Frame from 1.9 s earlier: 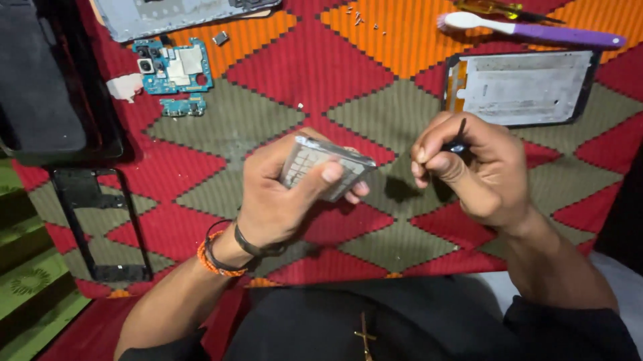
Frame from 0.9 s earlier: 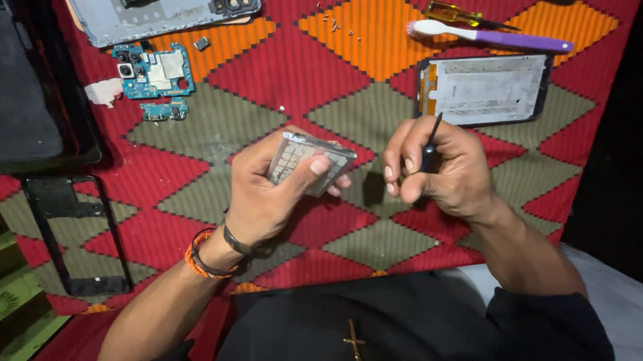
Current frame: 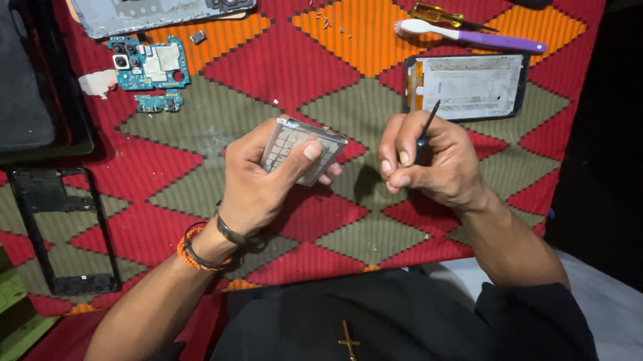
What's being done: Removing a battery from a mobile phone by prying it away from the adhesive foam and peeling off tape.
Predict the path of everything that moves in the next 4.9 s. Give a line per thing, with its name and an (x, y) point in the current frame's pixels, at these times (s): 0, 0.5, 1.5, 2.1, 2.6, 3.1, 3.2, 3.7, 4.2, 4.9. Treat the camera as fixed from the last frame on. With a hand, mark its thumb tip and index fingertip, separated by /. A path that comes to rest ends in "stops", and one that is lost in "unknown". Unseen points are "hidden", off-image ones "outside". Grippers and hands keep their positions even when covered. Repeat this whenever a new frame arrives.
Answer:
silver phone battery: (300, 151) (299, 152) (274, 137) (297, 156) (281, 170) (292, 155) (292, 155) (290, 150) (281, 150) (275, 146)
blue-handled screwdriver: (422, 142) (425, 140) hidden hidden (576, 151) (395, 137) (402, 121) (344, 147) (332, 140) (322, 152)
left hand: (319, 145)/(318, 152) (317, 144)/(316, 150) (286, 127)/(294, 128) (274, 146)/(305, 132) (288, 172)/(290, 143) (309, 173)/(291, 126) (309, 167)/(290, 125) (296, 156)/(288, 143) (280, 163)/(275, 137) (272, 171)/(276, 142)
right hand: (391, 182)/(409, 163) (410, 163)/(415, 159) (363, 164)/(365, 153) unknown

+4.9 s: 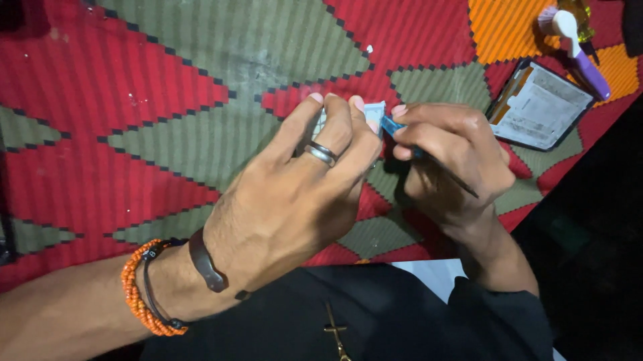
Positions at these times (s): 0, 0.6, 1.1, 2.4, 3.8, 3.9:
silver phone battery: (362, 122) (360, 123) (361, 128) (348, 128) (339, 129) (340, 127)
blue-handled screwdriver: (422, 152) (424, 153) (422, 157) (414, 166) (417, 144) (421, 142)
left hand: (348, 159)/(362, 116) (344, 164)/(359, 111) (344, 162)/(357, 111) (343, 158)/(350, 112) (330, 157)/(339, 126) (337, 151)/(340, 119)
right hand: (403, 127)/(406, 131) (412, 120)/(405, 134) (408, 130)/(404, 140) (395, 158)/(397, 153) (409, 121)/(400, 132) (411, 117)/(402, 127)

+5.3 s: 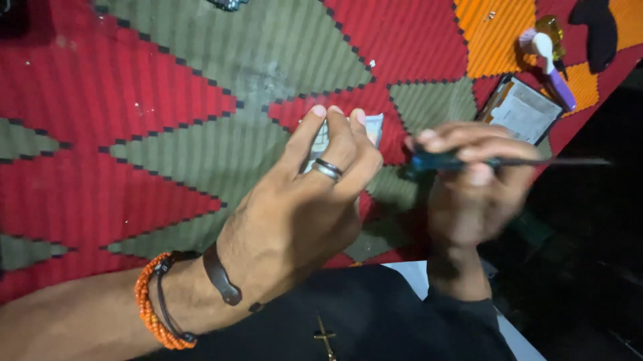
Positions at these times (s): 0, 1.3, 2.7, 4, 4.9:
silver phone battery: (352, 138) (393, 133) (383, 146) (388, 152) (372, 186)
blue-handled screwdriver: (492, 161) (392, 190) (397, 196) (390, 204) (403, 220)
left hand: (343, 159)/(358, 120) (391, 149)/(399, 128) (386, 166)/(398, 138) (392, 179)/(397, 146) (363, 183)/(382, 141)
right hand: (481, 171)/(469, 156) (383, 183)/(389, 171) (397, 195)/(392, 176) (392, 206)/(393, 194) (398, 225)/(405, 203)

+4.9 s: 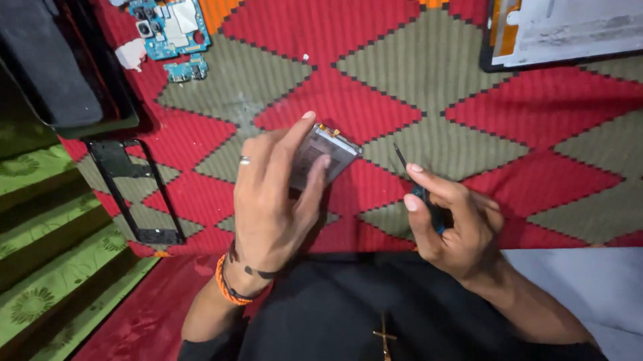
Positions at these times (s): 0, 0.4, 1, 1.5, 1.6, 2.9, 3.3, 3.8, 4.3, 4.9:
silver phone battery: (323, 158) (319, 160) (319, 151) (326, 155) (326, 154) (312, 152) (310, 151) (313, 154) stops
blue-handled screwdriver: (420, 191) (405, 187) (380, 186) (385, 185) (385, 184) (383, 171) (367, 165) (385, 174) (403, 187) (391, 182)
left hand: (321, 158)/(308, 118) (345, 176)/(310, 125) (321, 128)/(325, 116) (331, 121)/(317, 122) (319, 119)/(312, 123) (329, 175)/(306, 142) (329, 174)/(306, 142) (333, 176)/(307, 145) (334, 180)/(310, 148) (336, 179)/(313, 148)
right hand: (413, 196)/(420, 172) (396, 185)/(391, 164) (380, 184)/(369, 173) (384, 179)/(371, 172) (384, 178)/(373, 171) (383, 165)/(369, 160) (371, 163)/(360, 160) (388, 173)/(381, 176) (395, 186)/(387, 169) (393, 178)/(374, 168)

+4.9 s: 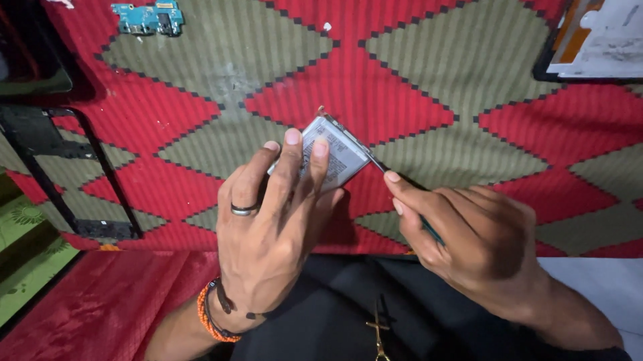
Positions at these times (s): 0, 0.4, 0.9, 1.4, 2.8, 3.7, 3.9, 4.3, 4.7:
silver phone battery: (321, 156) (321, 155) (322, 156) (324, 166) (316, 210) (273, 177) (280, 162) (250, 172) (250, 172)
blue-handled screwdriver: (407, 196) (406, 193) (402, 194) (484, 205) outside (287, 182) (287, 208) (284, 195) (292, 184)
left hand: (342, 185)/(321, 149) (341, 187)/(319, 147) (341, 186)/(320, 149) (339, 196)/(315, 150) (298, 227)/(294, 185) (263, 221)/(267, 199) (278, 222)/(275, 188) (237, 230)/(256, 191) (242, 228)/(254, 187)
right hand: (409, 190)/(390, 178) (396, 191)/(389, 170) (400, 185)/(383, 175) (482, 218)/(508, 175) outside (259, 180)/(285, 164) (261, 190)/(287, 188) (273, 173)/(277, 177) (278, 176)/(291, 174)

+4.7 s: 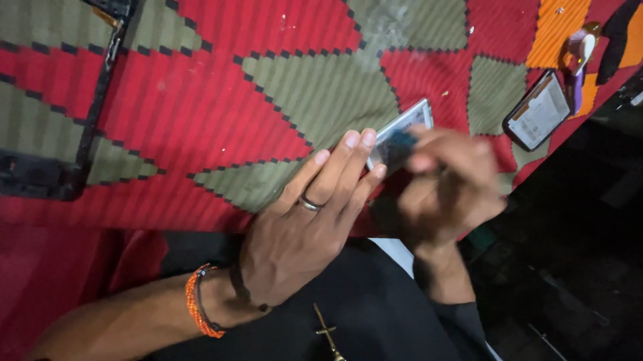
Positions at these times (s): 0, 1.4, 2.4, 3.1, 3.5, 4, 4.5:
blue-handled screwdriver: (440, 158) (445, 159) (473, 128) (462, 132) (435, 155) (453, 147) (460, 145)
left hand: (359, 196)/(376, 154) (361, 191)/(379, 152) (366, 188)/(380, 151) stops
right hand: (428, 148)/(424, 149) (423, 146)/(431, 141) (455, 121)/(468, 123) (441, 136)/(453, 136) (413, 159)/(415, 152) (406, 186)/(433, 155) (452, 137)/(447, 149)

